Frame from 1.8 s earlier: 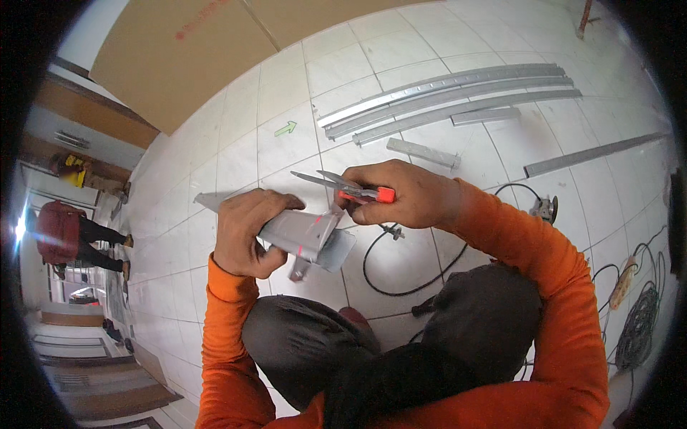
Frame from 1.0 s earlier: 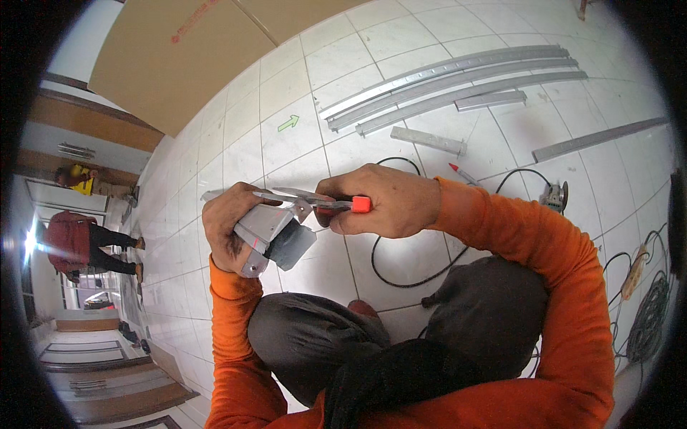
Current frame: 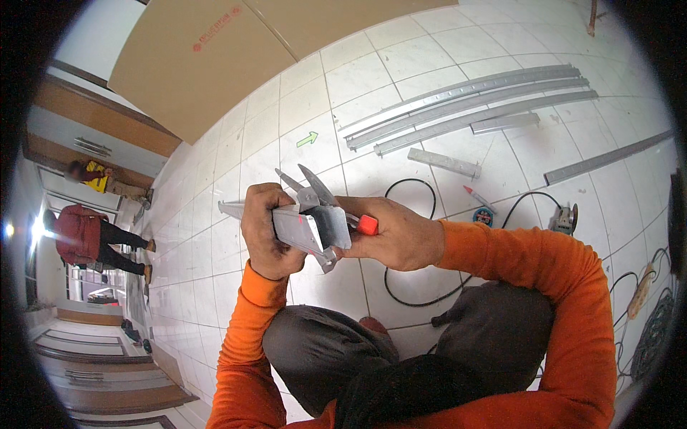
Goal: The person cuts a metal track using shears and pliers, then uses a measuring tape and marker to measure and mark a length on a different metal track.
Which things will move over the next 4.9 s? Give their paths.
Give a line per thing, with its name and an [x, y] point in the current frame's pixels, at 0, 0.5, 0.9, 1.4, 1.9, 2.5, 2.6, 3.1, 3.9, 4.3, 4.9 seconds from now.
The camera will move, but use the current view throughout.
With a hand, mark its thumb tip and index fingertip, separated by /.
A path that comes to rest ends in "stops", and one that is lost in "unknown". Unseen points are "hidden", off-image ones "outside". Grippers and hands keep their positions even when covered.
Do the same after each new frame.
long grey metal track with notched end: [292, 227] [296, 228] [296, 228] [332, 175] [417, 147] [364, 96] [363, 80] [374, 86] [365, 82] [370, 85] [360, 85]
red-handled metal shears: [331, 202] [334, 200] [349, 201] [412, 156] [519, 175] [468, 130] [461, 116] [451, 98] [437, 90] [446, 94] [431, 86]
left hand: [311, 226]/[287, 201] [317, 226]/[290, 201] [315, 229]/[290, 202] [342, 189]/[329, 152] [414, 161]/[414, 130] [366, 114]/[356, 90] [366, 98]/[351, 76] [371, 95]/[360, 76] [364, 96]/[356, 76] [367, 103]/[359, 79] [360, 104]/[351, 81]
right hand: [339, 251]/[330, 239] [342, 248]/[342, 245] [339, 243]/[346, 246] [397, 181]/[393, 180] [505, 197]/[504, 186] [457, 159]/[463, 141] [446, 147]/[457, 126] [447, 123]/[463, 114] [440, 109]/[454, 103] [447, 111]/[463, 108] [438, 111]/[448, 101]

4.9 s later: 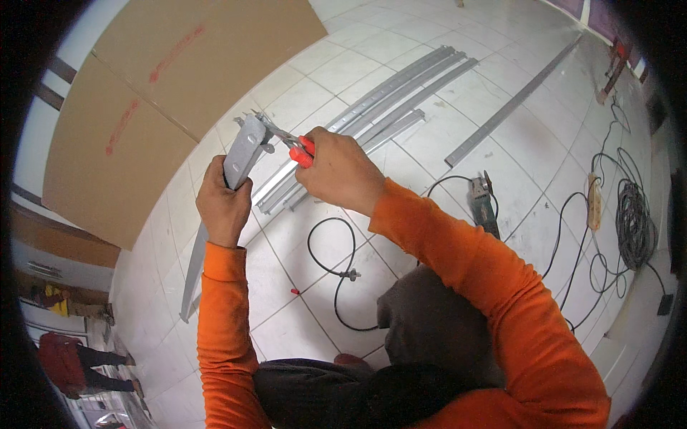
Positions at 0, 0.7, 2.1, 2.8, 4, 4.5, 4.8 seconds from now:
long grey metal track with notched end: [238, 164] [251, 165] [251, 173] [259, 172] [331, 227] [325, 225] [313, 221]
red-handled metal shears: [291, 143] [307, 137] [304, 153] [307, 151] [370, 220] [375, 211] [385, 226]
left hand: [244, 181]/[230, 164] [253, 183]/[242, 165] [256, 195]/[251, 169] [262, 192]/[254, 171] [328, 245]/[323, 229] [320, 241]/[317, 224] [317, 236]/[311, 220]
right hand: [302, 163]/[312, 148] [312, 151]/[328, 142] [315, 181]/[326, 173] [307, 177]/[322, 180] [363, 236]/[374, 235] [372, 225]/[382, 228] [379, 244]/[385, 244]

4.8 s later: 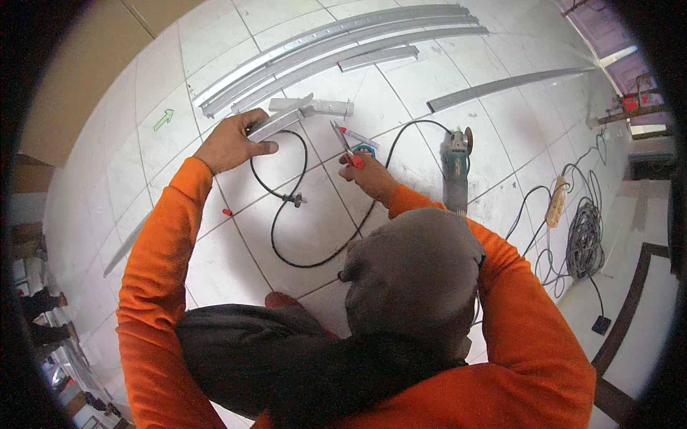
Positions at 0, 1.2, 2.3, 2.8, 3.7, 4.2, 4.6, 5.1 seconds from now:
long grey metal track with notched end: [268, 125] [247, 161] [221, 190] [193, 222] [172, 80] [153, 144] [142, 150] [151, 159]
red-handled metal shears: [349, 151] [359, 120] [312, 152] [277, 177] [318, 82] [334, 1] [303, 23] [299, 49]
left hand: [270, 145]/[265, 125] [302, 138]/[287, 147] [236, 205]/[216, 213] [200, 244]/[187, 234] [173, 91]/[177, 114] [190, 108]/[207, 100] [171, 104]/[204, 116] [179, 125]/[197, 140]
right hand: [338, 170]/[343, 171] [356, 143]/[369, 135] [316, 169]/[303, 155] [292, 203]/[294, 191] [302, 106]/[302, 80] outside [324, 16]/outside [316, 55]/[308, 31]

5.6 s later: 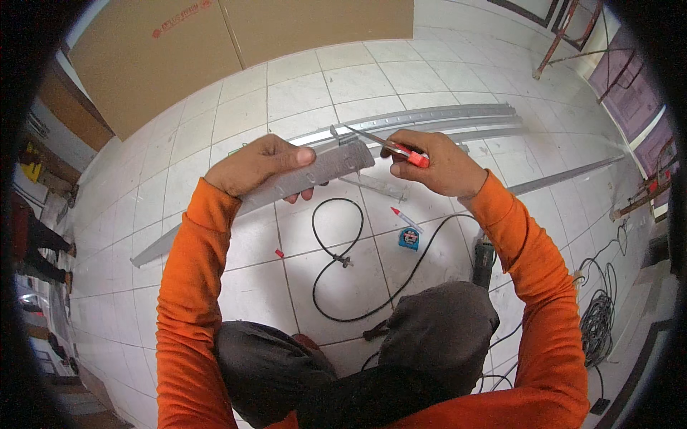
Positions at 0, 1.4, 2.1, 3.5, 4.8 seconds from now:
long grey metal track with notched end: [277, 187] [313, 186] [312, 186] [299, 196] [320, 168]
red-handled metal shears: [392, 148] [403, 158] [400, 166] [375, 171] [372, 181]
left hand: [314, 157]/[312, 179] [330, 202]/[323, 186] [328, 199]/[320, 179] [320, 215]/[304, 215] [331, 180]/[321, 148]
right hand: [394, 171]/[391, 155] [424, 166]/[421, 146] [414, 177]/[414, 163] [382, 184]/[386, 168] [364, 203]/[369, 192]

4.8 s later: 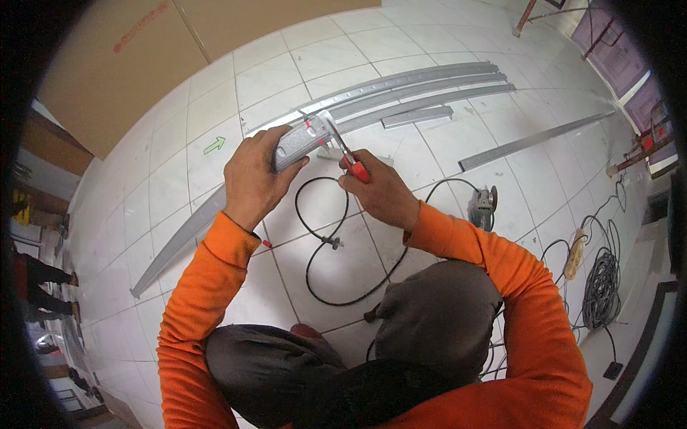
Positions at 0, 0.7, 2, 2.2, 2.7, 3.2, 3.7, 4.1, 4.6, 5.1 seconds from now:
long grey metal track with notched end: [288, 150] [296, 143] [305, 159] [306, 160] [306, 165] [308, 189] stops
red-handled metal shears: [348, 156] [355, 144] [362, 161] [362, 163] [363, 163] [369, 179] [368, 181] [370, 182] [373, 182] [373, 186]
left hand: [301, 161]/[285, 128] [307, 154]/[296, 121] [315, 173]/[307, 140] [315, 173]/[308, 140] [316, 178]/[311, 143] [315, 201]/[313, 167] stops
right hand: [342, 180]/[347, 168] [350, 169]/[358, 155] [353, 171]/[365, 175] [353, 173]/[362, 175] [353, 176]/[362, 178] [368, 199]/[375, 190] [366, 203]/[369, 204] [367, 201]/[374, 205] [374, 202]/[379, 203] [371, 201]/[380, 204]

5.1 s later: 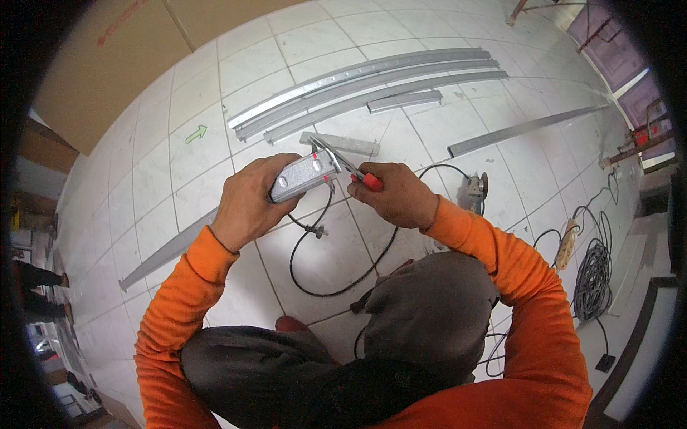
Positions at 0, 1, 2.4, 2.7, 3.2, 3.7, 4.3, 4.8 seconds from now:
long grey metal track with notched end: [287, 181] [271, 174] [253, 165] [265, 155] [229, 122] [161, 190] [169, 188] [184, 176]
red-handled metal shears: [355, 173] [360, 138] [357, 121] [345, 106] [296, 157] [289, 161] [295, 161] [317, 158]
left hand: [298, 194]/[297, 159] [282, 152]/[281, 161] [276, 186]/[265, 154] [278, 170]/[266, 137] [231, 136]/[226, 112] [211, 132]/[216, 94] [217, 143]/[222, 107] [231, 138]/[236, 103]
right hand: [353, 188]/[363, 191] [364, 155]/[367, 132] [355, 146]/[360, 124] [348, 122]/[350, 101] [297, 180]/[300, 202] [294, 192]/[297, 211] [301, 186]/[317, 172] [322, 186]/[324, 163]

